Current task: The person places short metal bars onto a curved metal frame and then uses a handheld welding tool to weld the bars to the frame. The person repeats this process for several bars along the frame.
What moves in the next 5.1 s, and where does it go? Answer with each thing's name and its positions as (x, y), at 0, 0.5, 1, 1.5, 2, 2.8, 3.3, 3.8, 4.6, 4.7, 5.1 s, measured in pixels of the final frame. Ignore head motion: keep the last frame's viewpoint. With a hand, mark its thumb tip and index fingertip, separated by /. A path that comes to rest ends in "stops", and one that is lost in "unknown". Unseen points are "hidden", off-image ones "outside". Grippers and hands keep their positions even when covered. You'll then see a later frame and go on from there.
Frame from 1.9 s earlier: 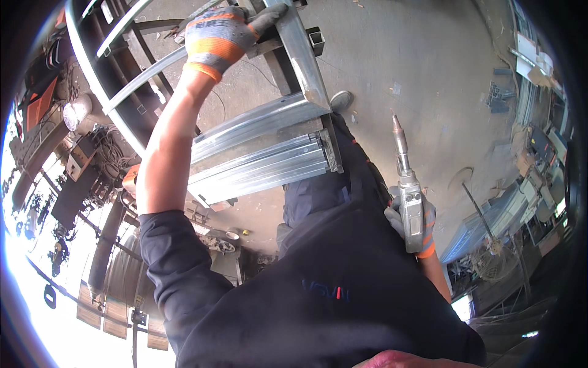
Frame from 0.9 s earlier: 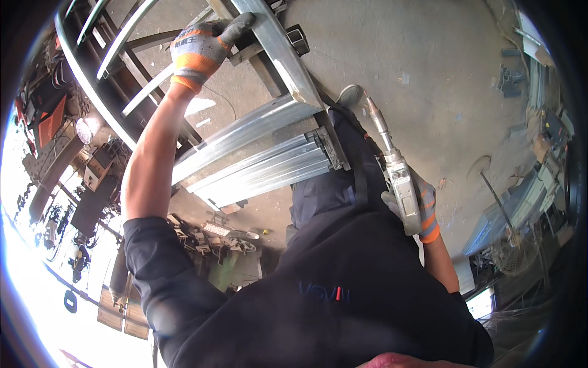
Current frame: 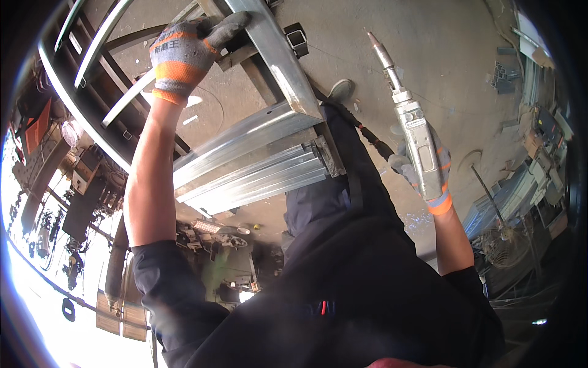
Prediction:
silver handheld laser welding gun: (414, 131) (418, 150) (411, 120) (357, 88) (341, 91) (338, 88) (337, 85) (336, 84) (341, 80) (355, 81) (462, 178)
left hand: (230, 29)/(214, 26) (233, 28)/(222, 25) (230, 35)/(217, 26) (225, 31)/(208, 27) (222, 25)/(211, 19) (217, 27)/(209, 18) (246, 17)/(224, 23) (222, 27)/(208, 19) (219, 24)/(206, 16) (218, 24)/(206, 16) (249, 20)/(225, 35)
right hand: (393, 159)/(407, 121) (401, 180)/(414, 129) (396, 149)/(403, 122) (340, 120)/(352, 99) (329, 123)/(334, 98) (321, 120)/(329, 94) (312, 114)/(329, 87) (309, 117)/(325, 87) (318, 113)/(334, 81) (338, 115)/(351, 86) (474, 195)/(448, 162)

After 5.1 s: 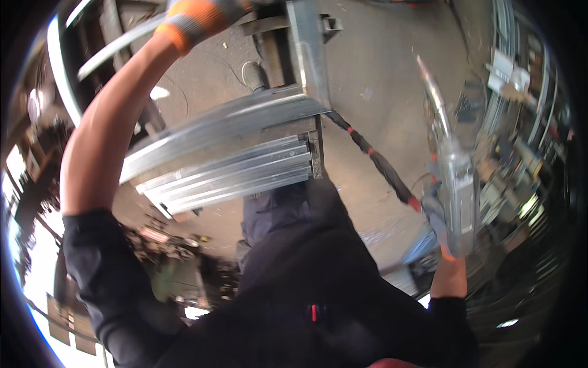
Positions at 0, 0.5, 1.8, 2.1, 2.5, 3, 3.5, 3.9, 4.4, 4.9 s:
silver handheld laser welding gun: (455, 173) (467, 196) (403, 168) (403, 167) (402, 168) (402, 169) (410, 167) (406, 168) (416, 160) (414, 161)
left hand: outside/(248, 6) outside/(238, 5) outside/(233, 14) outside/(233, 15) outside/(231, 3) outside/(236, 5) outside/(239, 8) outside/(236, 11) outside outside
right hand: (467, 186)/(442, 160) (429, 252)/(451, 178) (412, 179)/(404, 142) (425, 171)/(397, 138) (428, 162)/(398, 139) (406, 183)/(402, 135) (401, 197)/(401, 142) (400, 195)/(396, 143) (460, 149)/(411, 148) (436, 178)/(410, 152)

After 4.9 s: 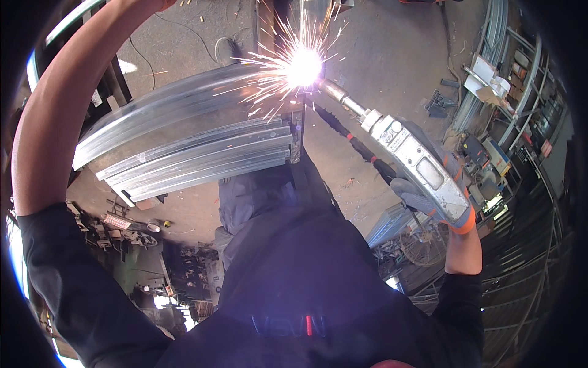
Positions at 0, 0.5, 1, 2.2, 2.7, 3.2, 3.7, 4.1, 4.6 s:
silver handheld laser welding gun: (408, 154) (408, 157) (408, 160) (408, 168) (406, 171) (404, 173) (393, 176) (491, 206) hidden
left hand: outside outside outside outside outside outside outside (379, 170)/(394, 139) (437, 283)/(442, 277)
right hand: (432, 173)/(402, 143) (417, 174)/(401, 138) (413, 173)/(397, 133) (422, 165)/(397, 141) (407, 185)/(398, 145) (405, 185)/(396, 146) (380, 189)/(396, 154) (482, 227)/(469, 195) (540, 293)/(560, 211)

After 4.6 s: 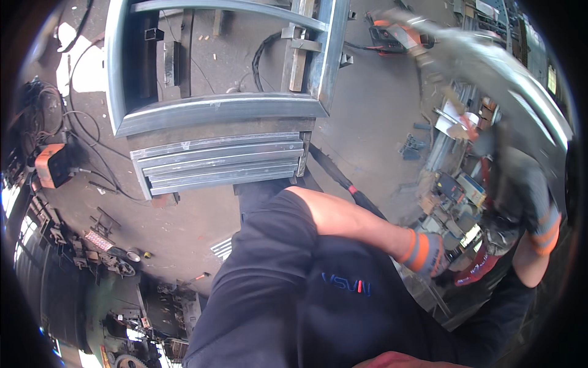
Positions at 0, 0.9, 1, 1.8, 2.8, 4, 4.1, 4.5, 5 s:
silver handheld laser welding gun: (510, 101) (318, 43) (318, 43) (318, 48) (317, 46) (325, 44) (325, 44) (323, 43) (328, 44)
left hand: (426, 272)/(429, 267) (471, 311)/(470, 303) (471, 313)/(470, 303) (467, 312)/(466, 304) (472, 319)/(463, 308) (485, 322)/(475, 311) (486, 321)/(476, 311) (490, 321)/(477, 313) (488, 325)/(479, 317)
right hand: (487, 172)/(479, 137) (324, 70)/(309, 68) (323, 72)/(309, 72) (333, 80)/(308, 77) (330, 79)/(311, 80) (332, 79)/(323, 74) (332, 79)/(324, 74) (319, 80)/(319, 70) (336, 77)/(317, 76)

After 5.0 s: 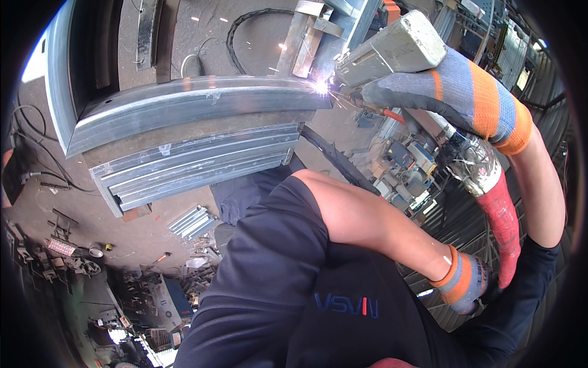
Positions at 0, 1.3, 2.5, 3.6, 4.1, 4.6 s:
silver handheld laser welding gun: (392, 55) (485, 118) (353, 165) (361, 161) (359, 162) (355, 160)
left hand: (469, 302)/(460, 295) (400, 262)/(401, 237) (334, 176)/(323, 154) (352, 150)/(344, 141) (355, 155)/(341, 135) (344, 156)/(343, 138)
right hand: (393, 97)/(366, 85) (444, 166)/(445, 141) (355, 178)/(359, 156) (351, 178)/(359, 149) (347, 178)/(356, 150) (343, 172)/(351, 150)

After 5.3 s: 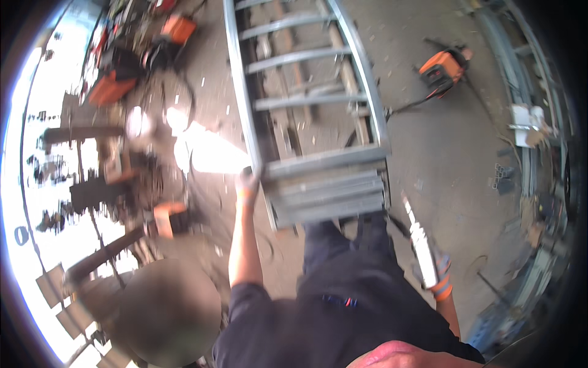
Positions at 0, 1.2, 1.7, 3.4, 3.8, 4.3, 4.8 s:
silver handheld laser welding gun: (421, 248) (263, 300) (210, 288) (287, 135) (287, 134) (288, 137) (289, 141)
left hand: (262, 167)/(257, 163) (303, 148)/(295, 132) (253, 182)/(273, 172) (140, 295)/(155, 305) (147, 275)/(158, 287) (138, 264)/(149, 276) (140, 249)/(149, 263)
right hand: (414, 262)/(424, 236) (248, 295)/(273, 304) (202, 275)/(215, 293) (268, 134)/(273, 143) (271, 128)/(275, 141) (274, 130)/(278, 144) (272, 136)/(278, 149)

